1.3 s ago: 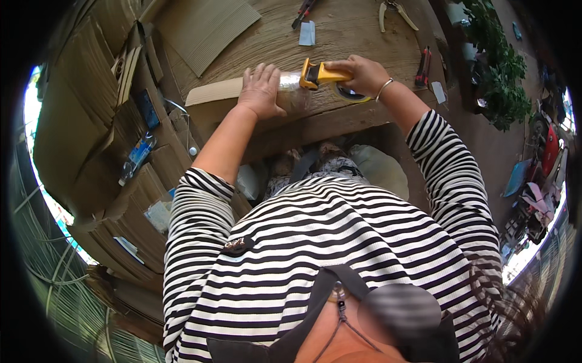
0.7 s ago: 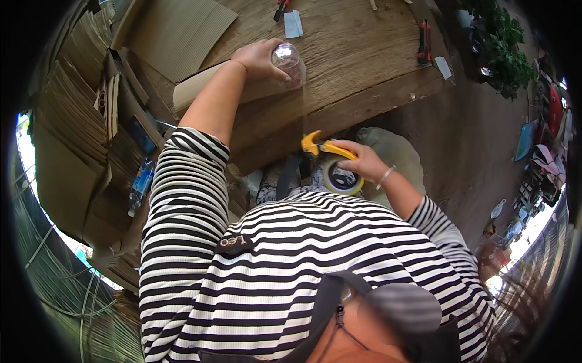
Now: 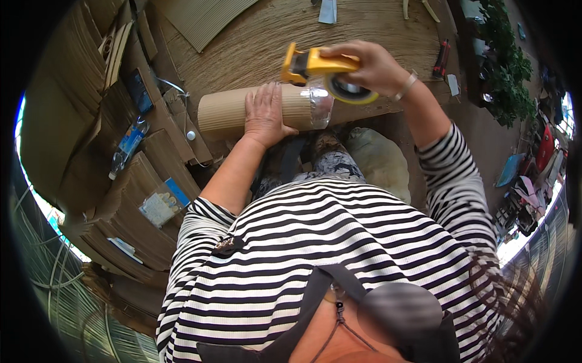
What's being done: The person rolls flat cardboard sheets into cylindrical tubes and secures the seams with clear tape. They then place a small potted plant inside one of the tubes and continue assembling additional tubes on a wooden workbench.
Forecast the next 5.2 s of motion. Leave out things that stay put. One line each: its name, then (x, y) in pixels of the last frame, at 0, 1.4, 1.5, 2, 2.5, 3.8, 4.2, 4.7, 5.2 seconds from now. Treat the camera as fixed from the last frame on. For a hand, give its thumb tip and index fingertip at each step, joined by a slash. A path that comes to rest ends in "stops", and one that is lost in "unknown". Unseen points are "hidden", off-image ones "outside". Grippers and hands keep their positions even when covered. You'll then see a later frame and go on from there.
cardboard tube wrapped around a potted plant: (264, 111) (265, 82) (263, 76) (259, 57) (315, 64) (308, 89) (311, 102) (274, 99) (287, 112)
yellow tape dispenser: (329, 71) (268, 143) (270, 152) (373, 150) (377, 130) (379, 75) stops
left hand: (295, 130)/(276, 83) (300, 72)/(298, 47) (302, 69)/(298, 36) (190, 61)/(192, 55) (279, 42)/(275, 15) (241, 65)/(234, 55) (257, 71)/(248, 61) (208, 89)/(206, 78) (236, 82)/(226, 60)
right hand: (339, 82)/(320, 60) (279, 147)/(267, 129) (281, 157)/(270, 138) (370, 153)/(381, 133) (377, 135)/(388, 117) (378, 76)/(384, 70) stops

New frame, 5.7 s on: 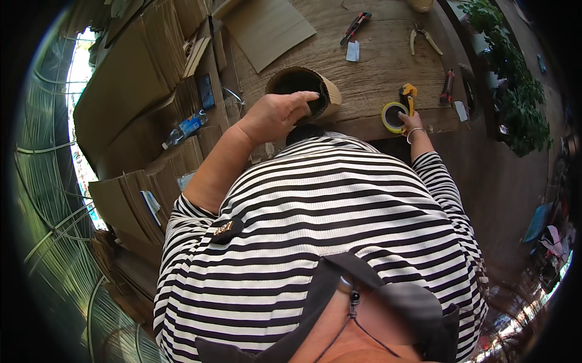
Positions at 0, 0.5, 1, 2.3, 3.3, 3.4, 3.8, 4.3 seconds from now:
cardboard tube wrapped around a potted plant: (306, 89) (302, 86) (316, 68) (309, 92) (309, 92) (309, 92) (313, 97) (307, 87)
yellow tape dispenser: (399, 110) (401, 110) (401, 109) (352, 111) (365, 119) (366, 118) (362, 108) (379, 123)
left hand: (306, 106)/(314, 93) (304, 58)/(306, 53) (291, 54)/(296, 37) (312, 81)/(307, 93) (261, 93)/(261, 98) (275, 118)/(273, 124) (299, 139)/(299, 121) (294, 124)/(296, 104)
right hand: (398, 112)/(405, 112) (398, 111)/(405, 109) (397, 111)/(403, 105) (363, 127)/(356, 91) (381, 124)/(368, 94) (379, 125)/(365, 96) (376, 118)/(358, 88) (385, 133)/(367, 102)

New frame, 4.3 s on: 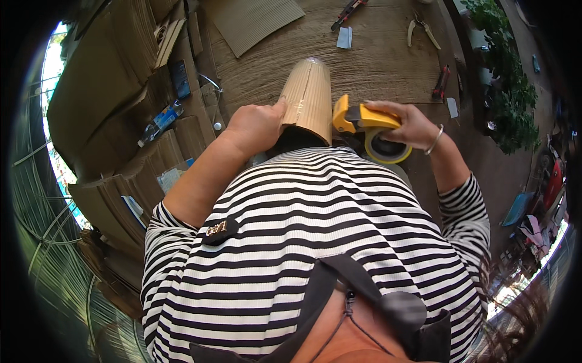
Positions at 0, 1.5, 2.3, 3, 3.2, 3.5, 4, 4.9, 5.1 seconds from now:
cardboard tube wrapped around a potted plant: (306, 104) (217, 122) (219, 131) (208, 109) (213, 101) (221, 96) (231, 90) (235, 92) (227, 95)
yellow tape dispenser: (373, 126) (290, 122) (330, 104) (368, 104) (359, 114) stops
left hand: (281, 124)/(283, 100) (222, 145)/(222, 115) (226, 123)/(228, 98) (222, 91)/(237, 102) (228, 80)/(247, 94) (223, 82)/(242, 88) (238, 91)/(244, 87) (237, 87)/(231, 70) (235, 86)/(230, 69)
right hand: (379, 137)/(361, 103) (296, 120)/(276, 111) (335, 103)/(316, 98) (364, 78)/(370, 66) (335, 71)/(335, 61) (271, 62)/(269, 44) (272, 56)/(259, 46) (262, 54)/(264, 46) (256, 63)/(254, 54)

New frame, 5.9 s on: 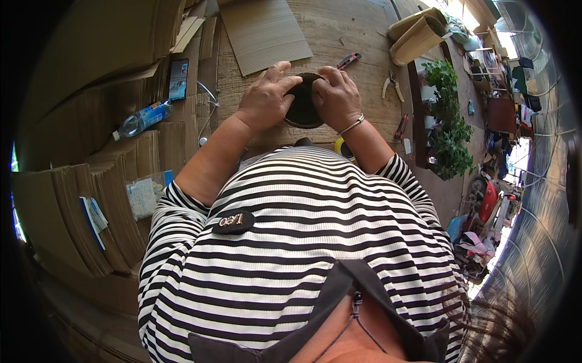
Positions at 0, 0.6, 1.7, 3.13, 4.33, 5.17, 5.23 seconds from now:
left hand: (288, 96)/(297, 76) (290, 98)/(293, 85) (290, 106)/(295, 95) (293, 100)/(297, 85) (290, 88)/(285, 84) (290, 92)/(288, 89) (289, 92)/(288, 89)
right hand: (317, 90)/(318, 88) (316, 100)/(313, 90) (309, 94)/(304, 85) (314, 93)/(313, 88) (312, 98)/(303, 86) (308, 95)/(299, 81) (307, 95)/(299, 82)

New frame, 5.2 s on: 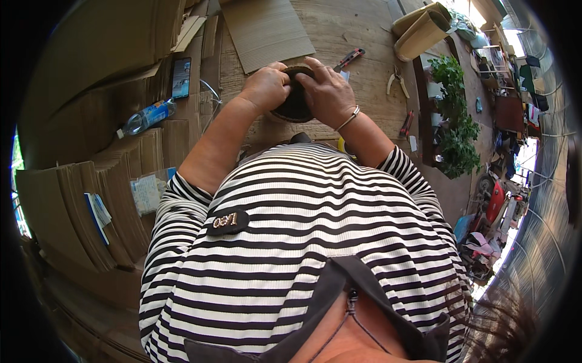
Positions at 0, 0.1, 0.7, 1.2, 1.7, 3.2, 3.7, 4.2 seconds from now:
cardboard tube wrapped around a potted plant: (296, 96) (295, 96) (294, 92) (296, 90) (294, 92) (290, 98) (293, 98) (313, 107)
left hand: (289, 88)/(288, 85) (288, 89)/(287, 86) (281, 88)/(283, 70) (281, 107)/(267, 81) (276, 95)/(269, 75) (267, 107)/(261, 84) (272, 85)/(278, 71) (295, 94)/(294, 82)
right hand: (307, 91)/(298, 77) (306, 92)/(298, 78) (304, 83)/(301, 79) (300, 66)/(300, 62) (311, 72)/(307, 51) (304, 94)/(318, 87) (317, 84)/(321, 82) (340, 100)/(343, 87)

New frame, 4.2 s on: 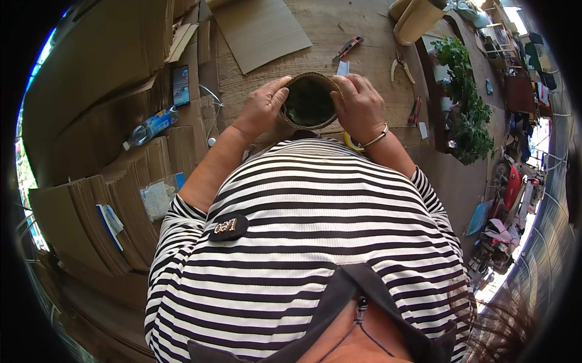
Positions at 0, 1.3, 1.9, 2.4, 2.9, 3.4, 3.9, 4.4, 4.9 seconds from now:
left hand: (288, 89)/(288, 78) (293, 93)/(305, 86) (296, 96)/(302, 88) (301, 96)/(304, 90) stops
right hand: (335, 91)/(336, 78) (325, 96)/(325, 93) (324, 102)/(319, 91) (323, 99)/(315, 88) (318, 89)/(316, 83) (326, 93)/(325, 90) (323, 98)/(316, 86) (321, 100)/(318, 87) (318, 103)/(319, 94)

